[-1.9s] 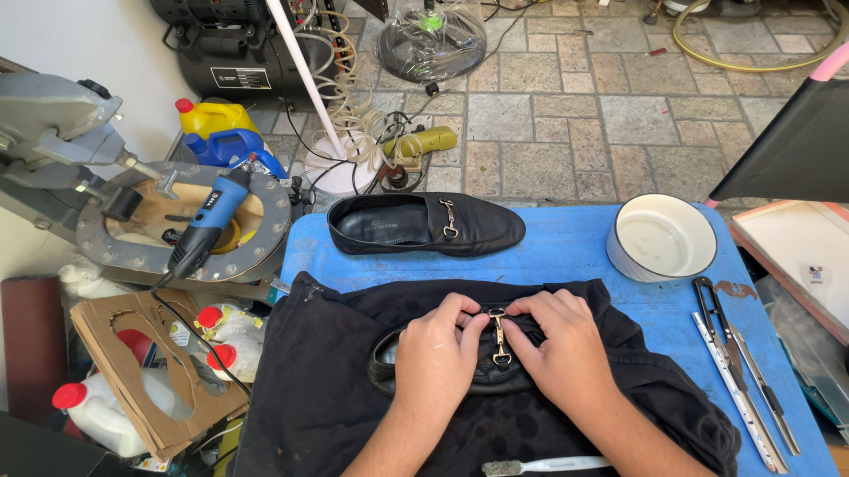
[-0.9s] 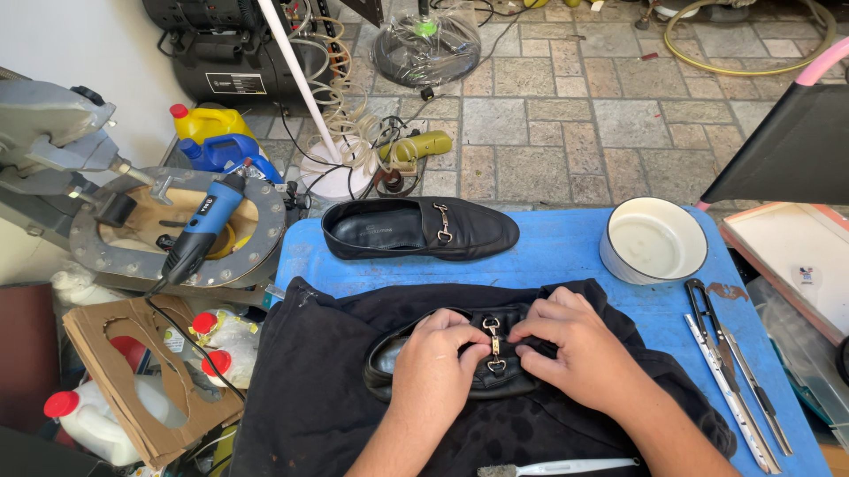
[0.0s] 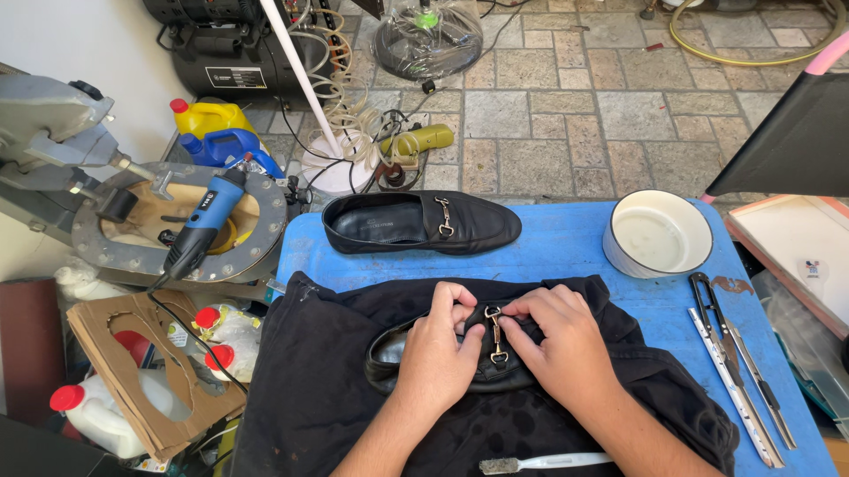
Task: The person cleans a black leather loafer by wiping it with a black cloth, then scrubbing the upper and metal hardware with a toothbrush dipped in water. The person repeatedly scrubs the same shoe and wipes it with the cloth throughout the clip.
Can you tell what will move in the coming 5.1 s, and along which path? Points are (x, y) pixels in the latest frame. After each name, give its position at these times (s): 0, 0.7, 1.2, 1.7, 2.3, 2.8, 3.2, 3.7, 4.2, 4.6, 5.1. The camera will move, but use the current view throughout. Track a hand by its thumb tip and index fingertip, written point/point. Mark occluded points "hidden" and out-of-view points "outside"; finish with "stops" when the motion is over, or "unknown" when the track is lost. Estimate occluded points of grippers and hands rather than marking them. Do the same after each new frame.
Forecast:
left hand: (480, 326)/(465, 304) (481, 331)/(471, 305) (489, 342)/(482, 323) (488, 356)/(497, 329) (486, 355)/(493, 331) (481, 349)/(470, 339) (495, 350)/(488, 321) (485, 317)/(494, 282) (463, 307)/(477, 279) (466, 310)/(478, 280) (481, 322)/(487, 287)
right hand: (506, 327)/(511, 315) (518, 317)/(518, 306) (527, 334)/(519, 321) (523, 342)/(514, 323) (516, 336)/(512, 322) (553, 342)/(548, 328) (540, 352)/(533, 336) (636, 336)/(651, 331) (526, 402)/(515, 309) (534, 376)/(525, 311) (533, 314)/(527, 300)

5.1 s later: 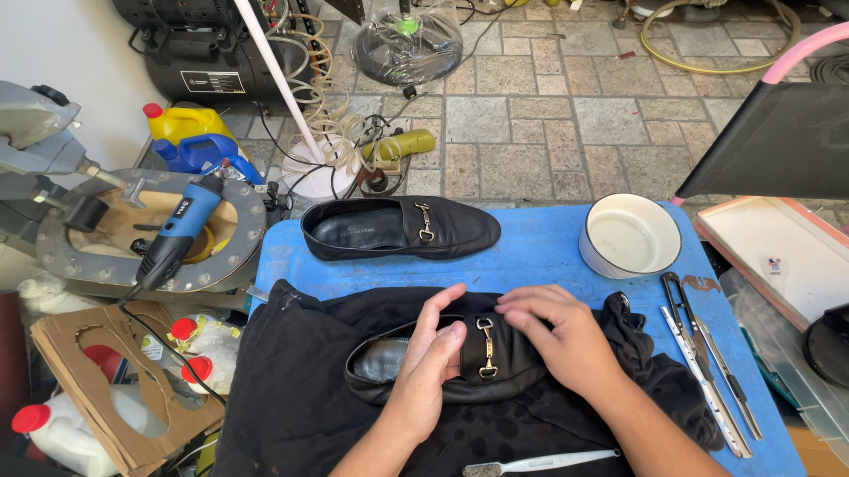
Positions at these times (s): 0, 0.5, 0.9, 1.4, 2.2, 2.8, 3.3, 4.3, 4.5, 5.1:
black leather loafer: (467, 358) (467, 358) (455, 341) (464, 338) (466, 372) (485, 380) (466, 338) (456, 380) stops
left hand: (456, 325)/(463, 290) (460, 327)/(459, 286) (463, 347)/(442, 275) (494, 415)/(485, 329) (508, 448)/(541, 412) (523, 443)/(470, 379) (421, 336)/(429, 296) unknown
right hand: (509, 314)/(503, 301) (509, 321)/(508, 312) (545, 291)/(522, 287) (569, 324)/(548, 277) (563, 289)/(560, 296) (557, 295)/(550, 296) (582, 285)/(539, 264) (532, 370)/(515, 307) (525, 362)/(520, 295) (528, 340)/(527, 295)

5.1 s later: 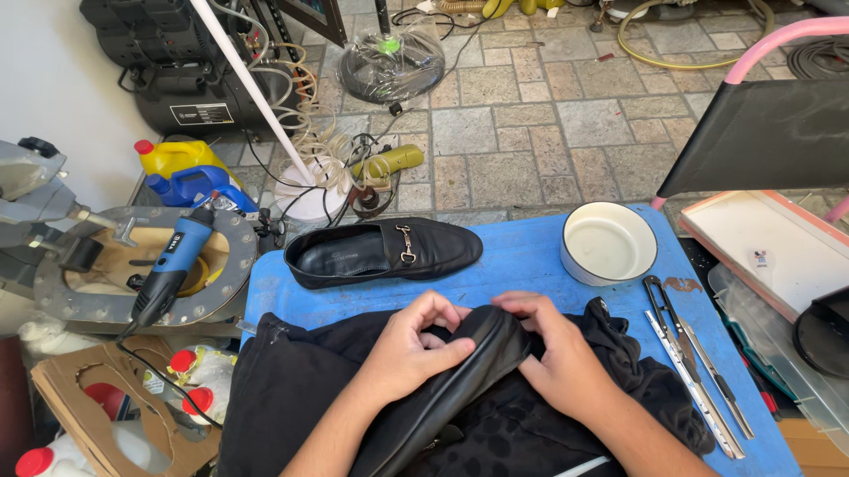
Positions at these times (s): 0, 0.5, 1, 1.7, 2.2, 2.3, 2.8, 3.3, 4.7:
black leather loafer: (444, 395) (439, 385) (445, 386) (443, 377) (452, 365) (449, 365) (438, 375) stops
white toothbrush: (580, 468) (580, 468) (580, 468) (611, 364) (629, 253) (638, 243) (587, 318) (535, 359) (538, 327)
left hand: (464, 344)/(451, 327) (468, 324)/(475, 288) (471, 318)/(483, 297) (460, 319)/(473, 291) stops
right hand: (511, 349)/(507, 305) (504, 339)/(507, 307) (516, 351)/(513, 321) (620, 391)/(627, 380) (661, 257)/(648, 247) (661, 258)/(655, 249) (597, 344)/(599, 326) (538, 385)/(538, 374) (547, 341)/(549, 329)

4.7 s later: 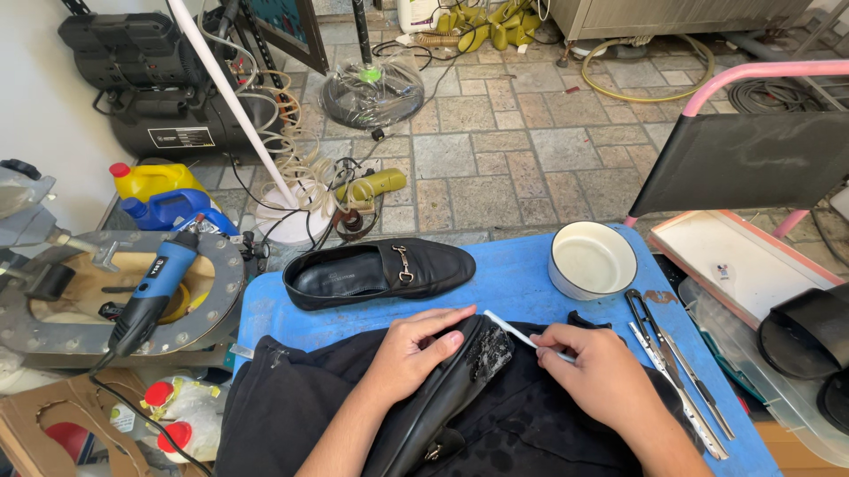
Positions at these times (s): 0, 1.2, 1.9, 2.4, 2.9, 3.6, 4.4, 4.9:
black leather loafer: (440, 397) (443, 399) (434, 396) (444, 386) (453, 379) (435, 396) (421, 399) (415, 402)
white toothbrush: (532, 343) (540, 345) (534, 350) (619, 286) (630, 267) (488, 418) (475, 422) (505, 382)
left hand: (460, 336)/(470, 310) (459, 338)/(467, 312) (453, 332)/(457, 305) (454, 336)/(458, 309) (449, 345)/(462, 308) (442, 347)/(458, 311) (436, 339)/(451, 298) (436, 335)/(452, 298)
right hand: (542, 355)/(543, 344) (544, 360)/(541, 347) (543, 362)/(541, 352) (620, 299)/(626, 288) (634, 300)/(633, 278) (506, 420)/(503, 409) (482, 424)/(487, 417) (517, 404)/(520, 393)

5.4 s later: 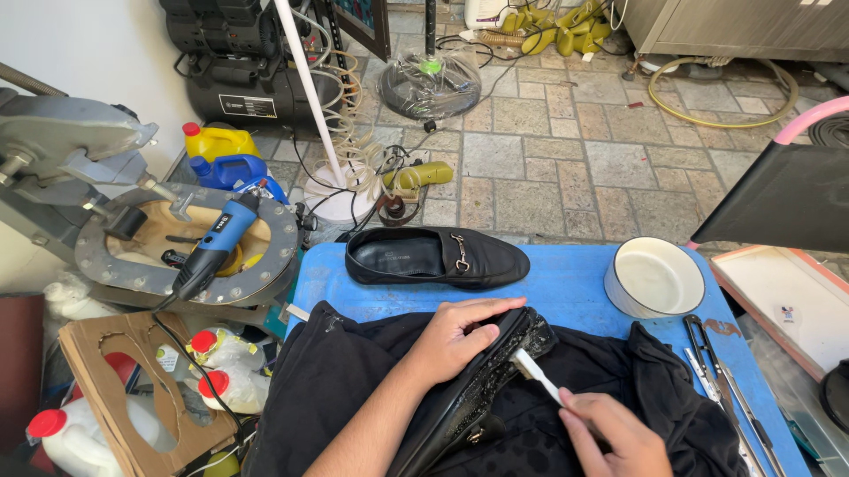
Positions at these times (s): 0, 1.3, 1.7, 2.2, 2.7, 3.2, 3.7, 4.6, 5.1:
white toothbrush: (556, 394) (577, 398) (584, 360) (526, 432) (527, 419) (566, 387) (531, 417) (547, 408) (561, 376)
left hand: (496, 330)/(517, 300) (500, 337)/(523, 305) (502, 340)/(525, 307) (500, 334)/(521, 304) (499, 334)/(520, 304) (500, 333)/(520, 304) (495, 334)/(517, 305) (510, 342)/(527, 308) (510, 336)/(527, 309)
right hand: (564, 416)/(567, 405) (581, 399)/(582, 392) (591, 380)/(590, 355) (531, 446)/(536, 437) (527, 449)/(534, 452) (567, 407)/(570, 393) (540, 434)/(540, 417) (569, 432)/(563, 417) (579, 408)/(570, 390)

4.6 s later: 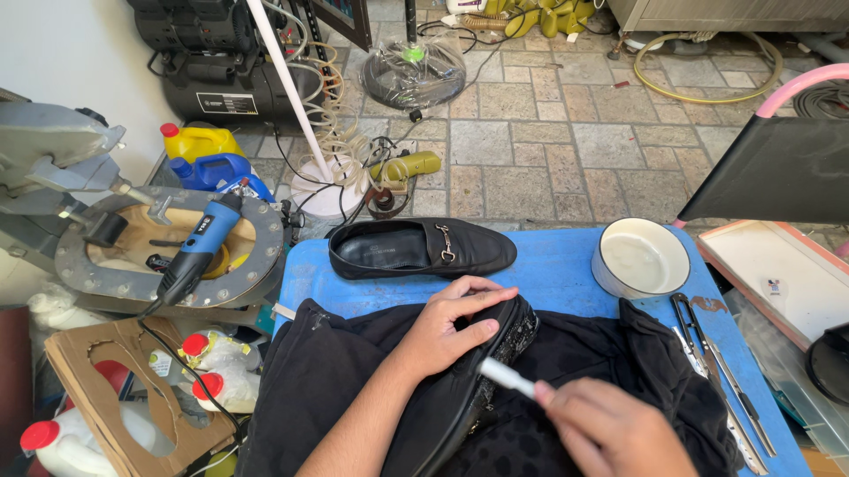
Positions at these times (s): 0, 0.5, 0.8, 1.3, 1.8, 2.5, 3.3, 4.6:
white toothbrush: (535, 391) (548, 359) (552, 375) (662, 284) (539, 391) (477, 449) (442, 475) (455, 453)
left hand: (496, 327)/(512, 293) (496, 321)/(513, 293) (496, 321)/(511, 293) (495, 319)/(508, 281) (479, 303)/(497, 277) (481, 304)/(501, 282) (476, 302)/(499, 281) (474, 302)/(496, 280)
right hand: (557, 414)/(551, 400) (566, 390)/(557, 372) (576, 395)/(567, 376) (681, 295)/(676, 286) (553, 411)/(549, 386) (493, 451)/(498, 449) (475, 473)/(445, 464) (471, 464)/(465, 452)

